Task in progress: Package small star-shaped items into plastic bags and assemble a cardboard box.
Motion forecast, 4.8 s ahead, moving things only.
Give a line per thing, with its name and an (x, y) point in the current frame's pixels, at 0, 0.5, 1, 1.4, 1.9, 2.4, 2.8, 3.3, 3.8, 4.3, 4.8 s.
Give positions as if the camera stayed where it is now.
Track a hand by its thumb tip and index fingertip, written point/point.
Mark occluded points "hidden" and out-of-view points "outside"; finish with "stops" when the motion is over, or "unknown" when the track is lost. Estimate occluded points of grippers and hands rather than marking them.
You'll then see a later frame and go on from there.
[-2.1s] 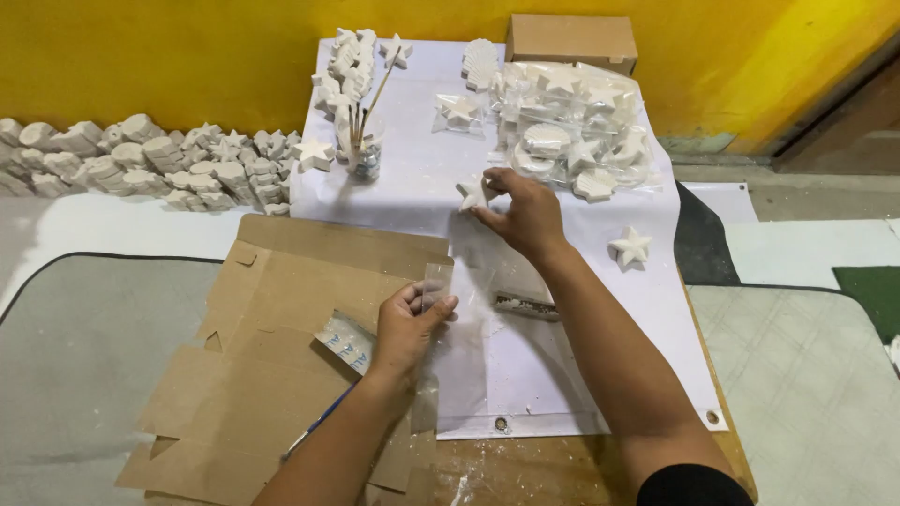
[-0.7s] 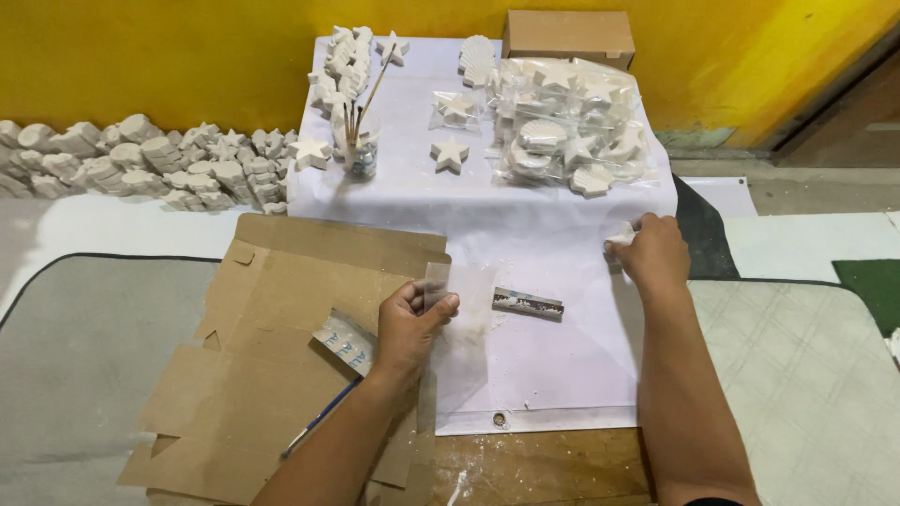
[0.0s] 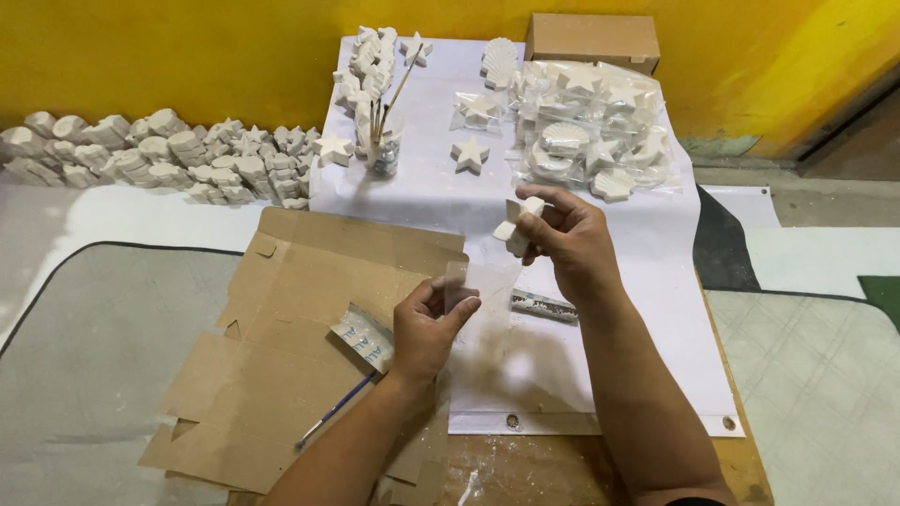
white plaster star: (519, 224) (514, 236) (501, 250) (498, 250) (496, 254) (502, 254) (502, 255) (492, 263) (488, 265) (483, 273) (488, 273)
left hand: (483, 303)/(465, 280) (485, 305)/(465, 284) (478, 300)/(458, 278) (472, 294)/(459, 277) (479, 299)/(464, 285) (480, 299)/(462, 286) (475, 298)/(453, 287) (473, 290)/(456, 286) (445, 276)/(459, 288) (453, 276)/(469, 286) (453, 281)/(466, 281)
right hand: (516, 216)/(519, 192) (513, 236)/(521, 214) (507, 256)/(515, 231) (502, 251)/(508, 230) (499, 247)/(501, 230) (504, 253)/(509, 232) (503, 260)/(513, 235) (496, 266)/(500, 238) (490, 269)/(491, 240) (485, 277)/(485, 248) (485, 264)/(489, 246)

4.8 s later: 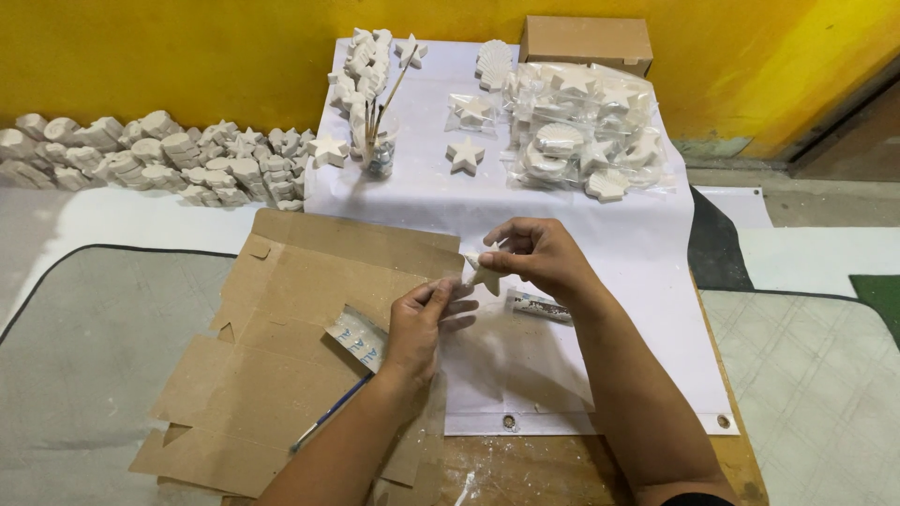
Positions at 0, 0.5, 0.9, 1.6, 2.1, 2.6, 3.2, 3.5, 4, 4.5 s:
white plaster star: (484, 271) (478, 279) (477, 284) (475, 297) (461, 289) (459, 289) (468, 283) (463, 285) (451, 284) (447, 285)
small clear plastic bag: (471, 323) (471, 325) (476, 326) (482, 328) (485, 324) (489, 326) (495, 317) (489, 321) (467, 316) (461, 311)
left hand: (449, 280)/(462, 281) (451, 279)/(464, 281) (479, 301)/(468, 277) (470, 292)/(464, 278) (458, 279)/(453, 269) (437, 269)/(445, 268) (461, 273)/(463, 265) (455, 266)/(459, 264) (438, 260)/(439, 266) (436, 262)/(435, 260)
right hand: (481, 263)/(484, 246) (472, 279)/(474, 255) (471, 278)/(473, 255) (474, 268)/(471, 262) (479, 291)/(480, 284) (470, 300)/(476, 284) (469, 257)/(475, 263) (460, 264)/(467, 269) (452, 258)/(459, 264) (445, 282)/(446, 262)

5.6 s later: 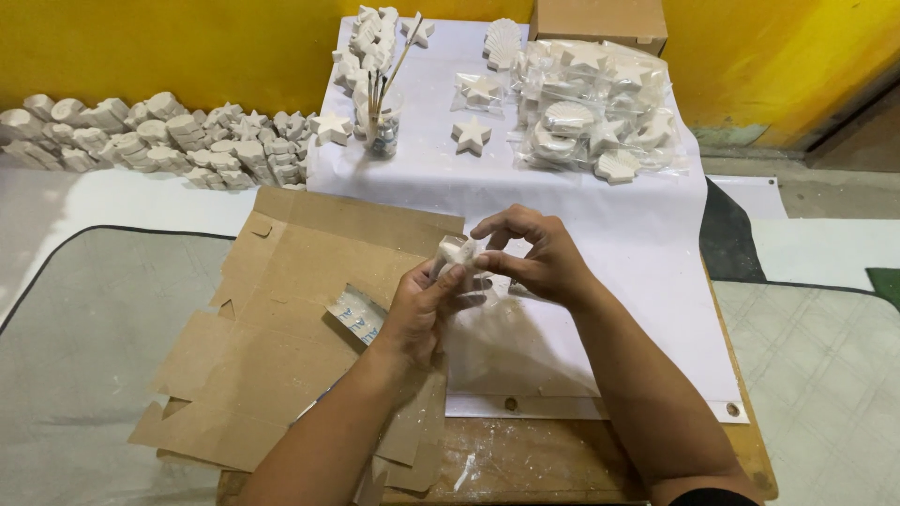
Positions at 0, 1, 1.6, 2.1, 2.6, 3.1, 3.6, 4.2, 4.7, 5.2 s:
white plaster star: (457, 259) (476, 279) (471, 279) (484, 274) (484, 285) (495, 280) (482, 307) (481, 302) (514, 303) (496, 316)
small clear plastic bag: (477, 288) (489, 296) (487, 294) (488, 284) (492, 282) (496, 276) (497, 276) (495, 269) (512, 272) (499, 291)
left hand: (464, 263)/(470, 256) (488, 292)/(488, 275) (492, 299)/(474, 250) (501, 302)/(498, 281) (503, 307)/(506, 290) (503, 312)/(509, 288) (503, 322)/(515, 301) (506, 324)/(514, 300) (509, 323)/(507, 300) (495, 294)/(492, 298)
right hand: (473, 260)/(475, 238) (495, 253)/(483, 238) (471, 281)/(472, 272) (478, 252)/(474, 250) (479, 259)/(482, 259) (490, 240)/(487, 248) (501, 225)/(501, 233) (520, 245)/(527, 242) (524, 270)/(532, 271) (501, 260)/(512, 255)

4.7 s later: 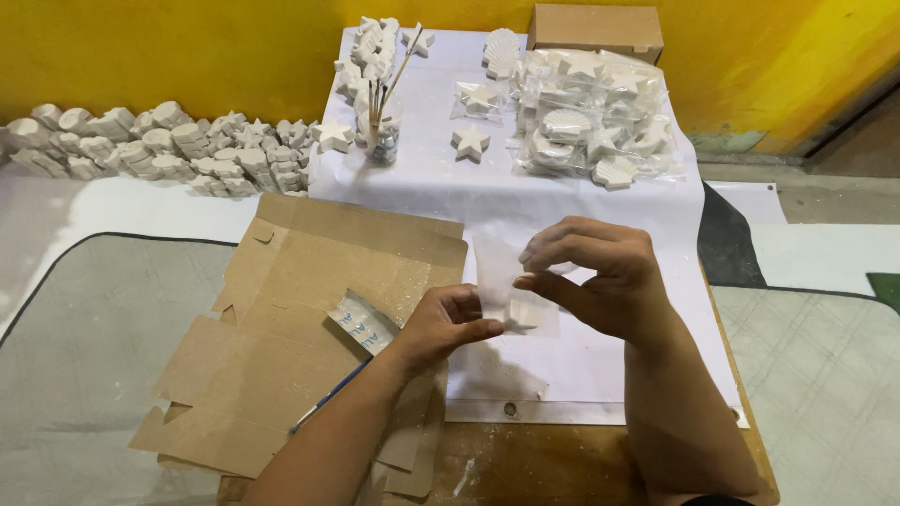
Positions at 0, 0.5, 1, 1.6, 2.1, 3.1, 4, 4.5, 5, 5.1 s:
white plaster star: (512, 309) (494, 321) (445, 288) (434, 284) (431, 285) (432, 291) (435, 291) (440, 284) stops
small clear plastic bag: (510, 278) (497, 298) (444, 257) (433, 261) (426, 263) (430, 267) (434, 273) (440, 277) stops
left hand: (507, 329)/(505, 306) (493, 300)/(490, 305) (441, 261)/(433, 261) (427, 253)/(412, 248) (410, 249)/(416, 242) (402, 247)/(417, 241) (421, 250)/(405, 231) (430, 256)/(422, 245) (428, 252)/(420, 251) (429, 253)/(418, 252)
right hand: (520, 276)/(528, 277) (498, 267)/(509, 261) (449, 302)/(461, 256) (444, 285)/(458, 257) (467, 242)/(468, 234) (446, 265)/(454, 249) (454, 280)/(458, 239) (471, 269)/(469, 246) (452, 278)/(457, 253) (455, 263)/(456, 260)

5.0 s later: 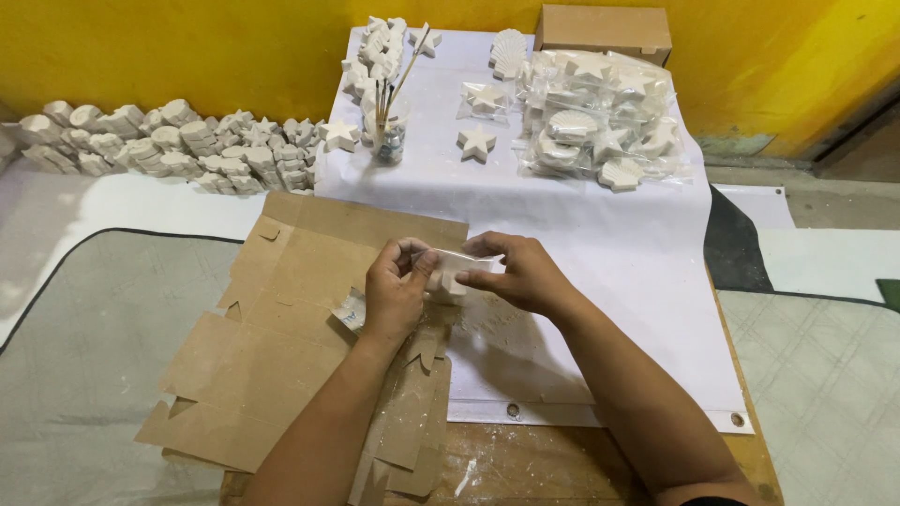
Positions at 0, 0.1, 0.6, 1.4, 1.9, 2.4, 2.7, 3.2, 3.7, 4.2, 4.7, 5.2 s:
white plaster star: (446, 282) (446, 282) (442, 283) (442, 286) (440, 288) (444, 288) (445, 295) (448, 296) (479, 148) (474, 152) (470, 171) (470, 171)
small clear plastic bag: (449, 278) (448, 278) (443, 276) (442, 285) (442, 288) (444, 288) (446, 290) (447, 292) (472, 141) (471, 144) (471, 172) (471, 172)
left hand: (436, 251)/(428, 251) (437, 252)/(426, 251) (426, 248)/(409, 235) (437, 250)/(426, 260) (427, 271)/(423, 266) (424, 262)/(418, 248) (421, 257)/(408, 239) (436, 259)/(423, 244) (421, 248)/(408, 243) (423, 253)/(412, 245) (424, 252)/(412, 243) (390, 235)/(387, 227)
right hand: (460, 278)/(465, 252) (463, 262)/(463, 259) (463, 264)/(463, 259) (466, 272)/(457, 259) (463, 271)/(463, 265) (463, 268)/(462, 261) (467, 262)/(462, 262) (458, 271)/(458, 275) (494, 129)/(494, 133) (483, 127)/(486, 127) (525, 148)/(499, 140) (547, 304)/(540, 299)

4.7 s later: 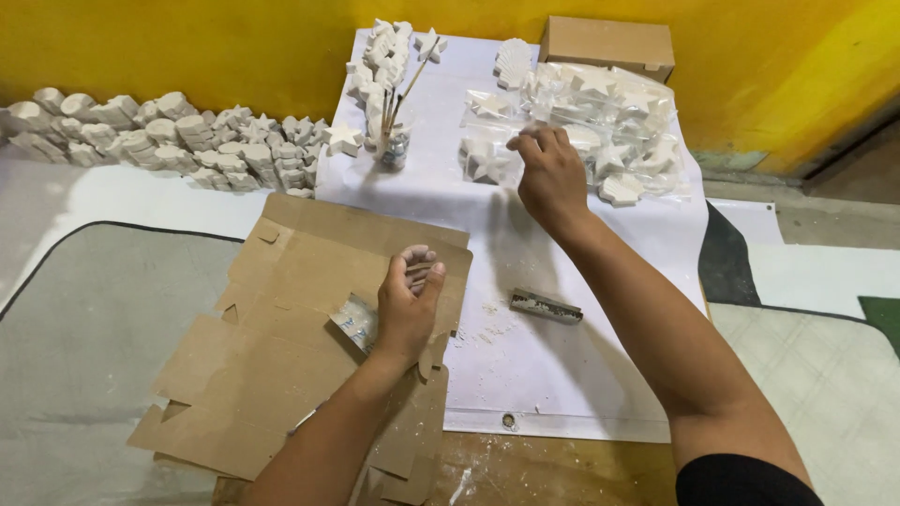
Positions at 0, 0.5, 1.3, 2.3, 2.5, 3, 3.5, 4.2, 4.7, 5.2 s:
rolled strip of sandpaper: (546, 306) (555, 311) (454, 342) (452, 335) (472, 295) (464, 166) (431, 187) (431, 187) hidden hidden
curved sandpaper piece with blue print: (356, 326) (356, 326) (375, 355) (427, 330) (449, 294) (454, 179) (421, 179) stops
blue paintbrush: (307, 419) (307, 419) (307, 419) (375, 320) (401, 275) (419, 201) (435, 136) stops
flat die-cut cardboard box blank: (314, 339) (314, 339) (314, 339) (314, 339) (314, 339) (314, 339) (314, 339) (407, 379) (484, 338) (475, 349)
left hand: (439, 262)/(425, 251) (405, 243)/(401, 234) (374, 351)/(353, 320) (393, 336)/(400, 335) (418, 310)/(415, 282) (456, 353)/(414, 314) (429, 333)/(410, 307) (422, 327)/(394, 290) (397, 278)/(391, 281) (399, 292)/(389, 346)
right hand: (540, 159)/(515, 149) (556, 315)/(549, 310) (428, 366)/(442, 331) (428, 372)/(439, 337) (438, 324)/(447, 320) (434, 177)/(454, 183) (433, 190)/(440, 156) (541, 255)/(535, 247) (607, 218)/(606, 211) (460, 368)/(491, 301)

